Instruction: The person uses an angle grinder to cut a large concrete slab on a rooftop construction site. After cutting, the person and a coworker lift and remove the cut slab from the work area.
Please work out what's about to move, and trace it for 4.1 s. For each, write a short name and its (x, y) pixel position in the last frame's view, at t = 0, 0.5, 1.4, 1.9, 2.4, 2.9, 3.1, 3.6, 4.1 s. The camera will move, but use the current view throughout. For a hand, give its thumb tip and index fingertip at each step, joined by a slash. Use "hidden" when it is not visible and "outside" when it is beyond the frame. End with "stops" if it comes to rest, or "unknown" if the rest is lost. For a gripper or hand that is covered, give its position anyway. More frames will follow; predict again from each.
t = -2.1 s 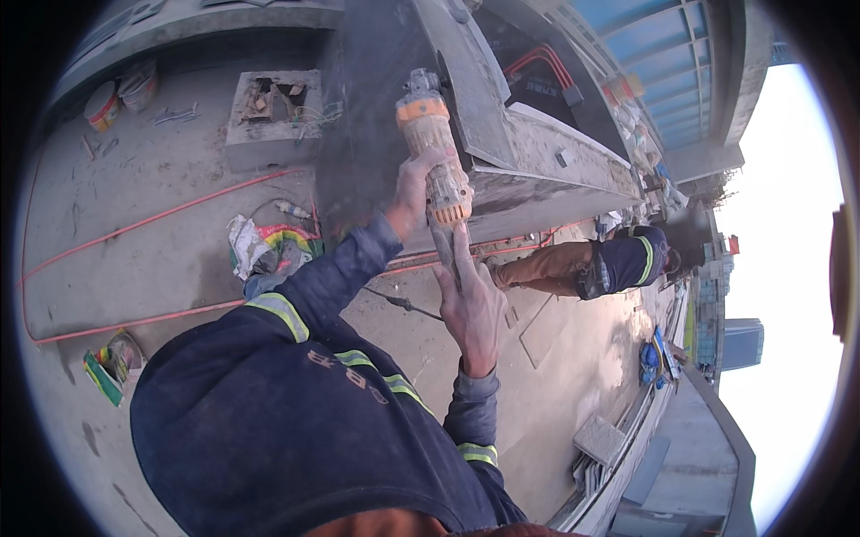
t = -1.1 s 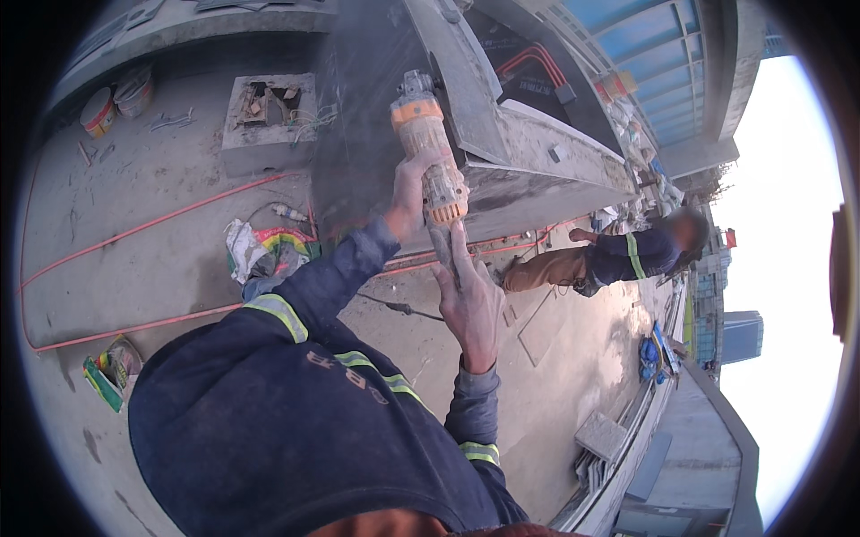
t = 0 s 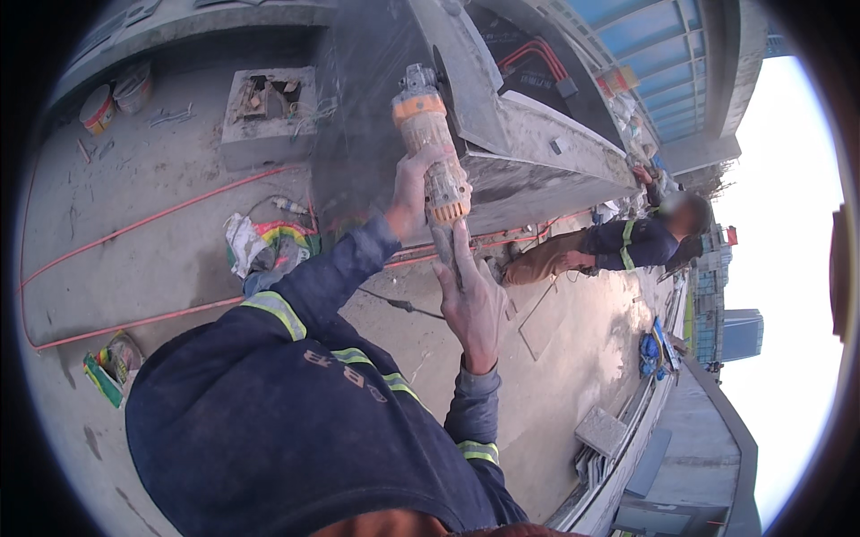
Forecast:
left hand: (443, 149)/(450, 155) (447, 156)/(454, 163) (450, 164)/(457, 171) (446, 156)/(453, 164) (445, 156)/(452, 163) (446, 161)/(454, 167) stops
right hand: (440, 269)/(465, 224) (443, 281)/(469, 234) (444, 289)/(471, 244) (443, 281)/(469, 236) (444, 276)/(469, 231) (444, 283)/(470, 237) (446, 286)/(470, 242) (444, 293)/(471, 247) (445, 285)/(470, 240)

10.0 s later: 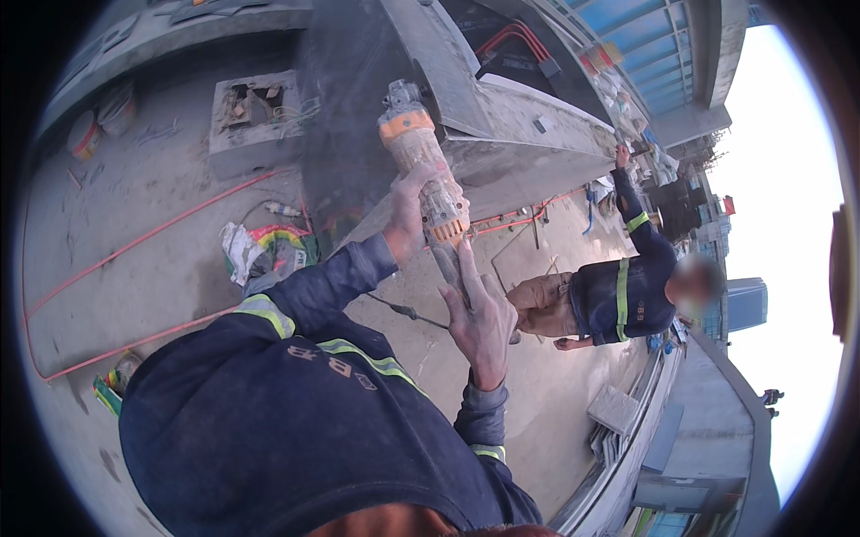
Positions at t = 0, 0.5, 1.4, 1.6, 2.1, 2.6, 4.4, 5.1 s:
orange and gray angle grinder: (422, 162) (425, 163) (353, 127) (260, 149) (267, 168) (257, 147) (146, 21) (148, 29)
left hand: (436, 167)/(446, 176) (438, 166)/(448, 175) (320, 117)/(357, 125) (246, 145)/(274, 145) (287, 168)/(304, 171) (263, 162)/(283, 170) (147, 48)/(157, 48) (152, 60)/(154, 52)
right hand: (444, 292)/(469, 243) (445, 296)/(471, 245) (375, 273)/(400, 206) (308, 271)/(326, 201) (314, 268)/(325, 232) (279, 258)/(290, 257) (155, 86)/(161, 81) (147, 89)/(150, 87)

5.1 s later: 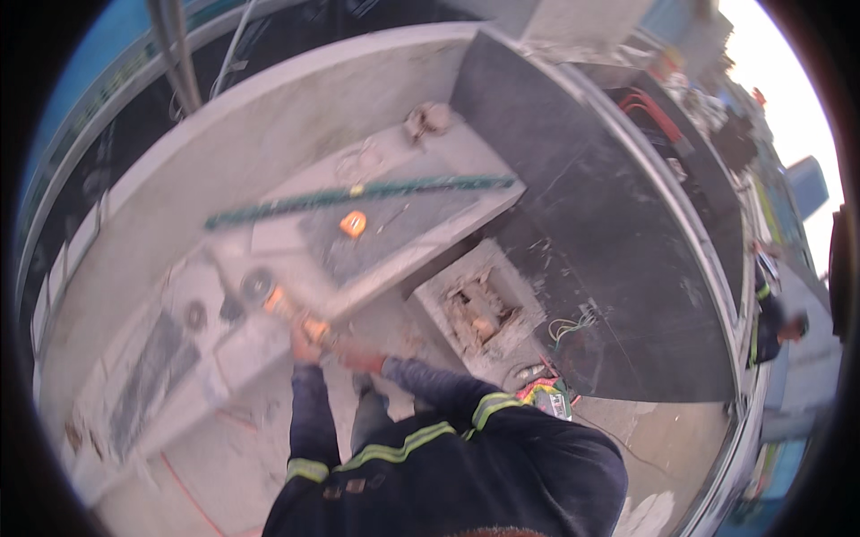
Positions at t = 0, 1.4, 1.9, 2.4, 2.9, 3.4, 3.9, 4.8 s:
orange and gray angle grinder: (292, 310) (272, 299) stops
long gray stone slab: (685, 222) (685, 222) (685, 222) (685, 222) (685, 222) (685, 222) (685, 222) (673, 209)
left hand: (320, 327)/(309, 311) (301, 306)/(303, 311) (297, 304)/(292, 319) (353, 378)/(351, 380) (421, 347)/(420, 351) (392, 329)/(393, 334) (426, 317)/(425, 322) (608, 122)/(593, 128)
right hand: (343, 361)/(340, 352) (322, 360)/(333, 348) (455, 401)/(471, 395) (478, 428)/(486, 428) (508, 400)/(514, 401) (533, 406)/(531, 412) (581, 401)/(578, 409) (723, 315)/(726, 320)

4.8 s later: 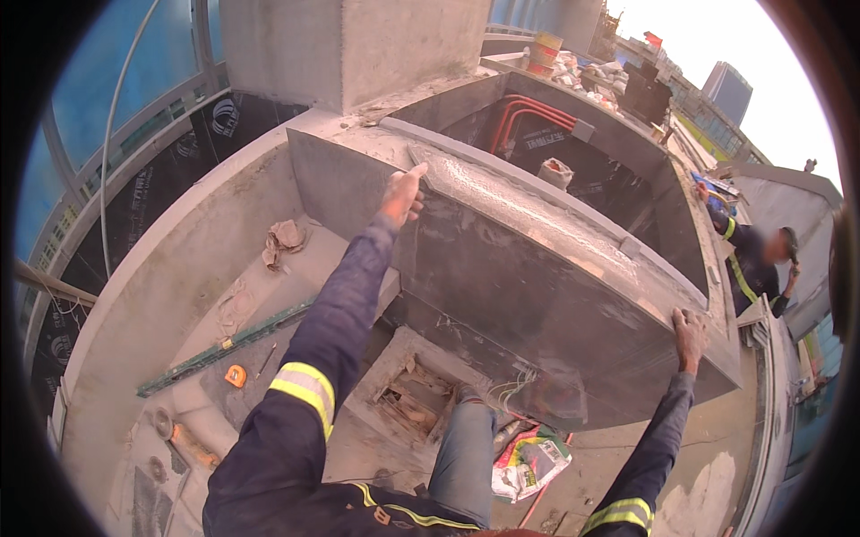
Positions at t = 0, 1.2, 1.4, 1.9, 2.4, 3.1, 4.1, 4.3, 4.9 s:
long gray stone slab: (551, 231) hidden hidden (593, 255) (599, 260) (603, 264) (597, 240) stops
left hand: (425, 168)/(417, 183) (427, 154)/(430, 168) (426, 151)/(429, 162) (432, 156)/(434, 177) (424, 155)/(425, 176) (402, 434)/(403, 448) (393, 466)/(396, 475) (386, 474)/(390, 483) outside/(524, 534)
right hand: (677, 312)/(684, 312) (680, 307)/(681, 306) (678, 305)/(681, 304) (675, 305)/(680, 303) (673, 304)/(678, 303) (660, 292)/(660, 293) (667, 289)/(670, 284) (705, 312)/(709, 307) (582, 465)/(584, 457)

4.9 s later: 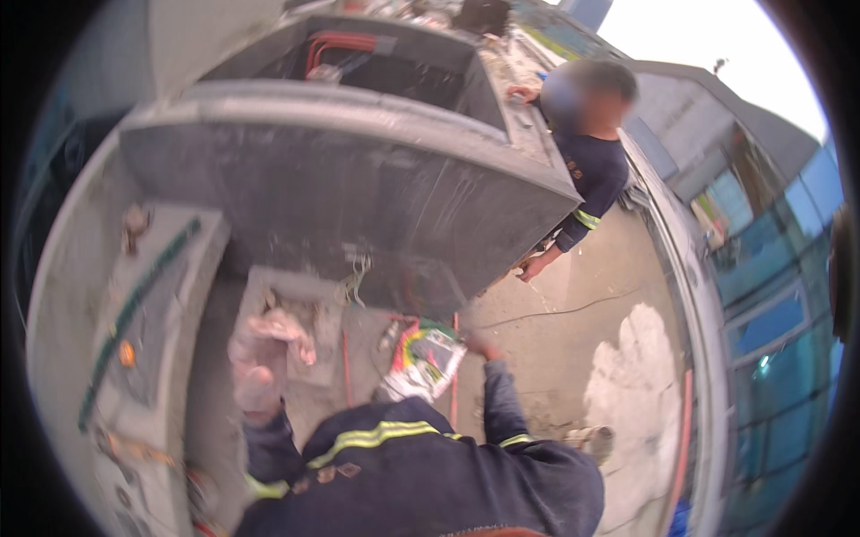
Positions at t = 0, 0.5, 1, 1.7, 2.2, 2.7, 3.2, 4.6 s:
long gray stone slab: (383, 126) (383, 126) (383, 126) (383, 126) (383, 126) (397, 168) (392, 194) (388, 215)
left hand: (257, 376)/(285, 338) outside (438, 519)/(480, 487) (347, 342)/(366, 350) (268, 219)/(279, 230) (241, 139)/(245, 155) (253, 133)/(254, 137) (244, 144)/(247, 143)
right hand: (452, 340)/(453, 334) (449, 439)/(449, 442) (457, 398)/(457, 399) (526, 309)/(522, 315) (582, 207)/(578, 212) (575, 201)/(580, 218) (577, 206)/(583, 224) (579, 209)/(583, 228)

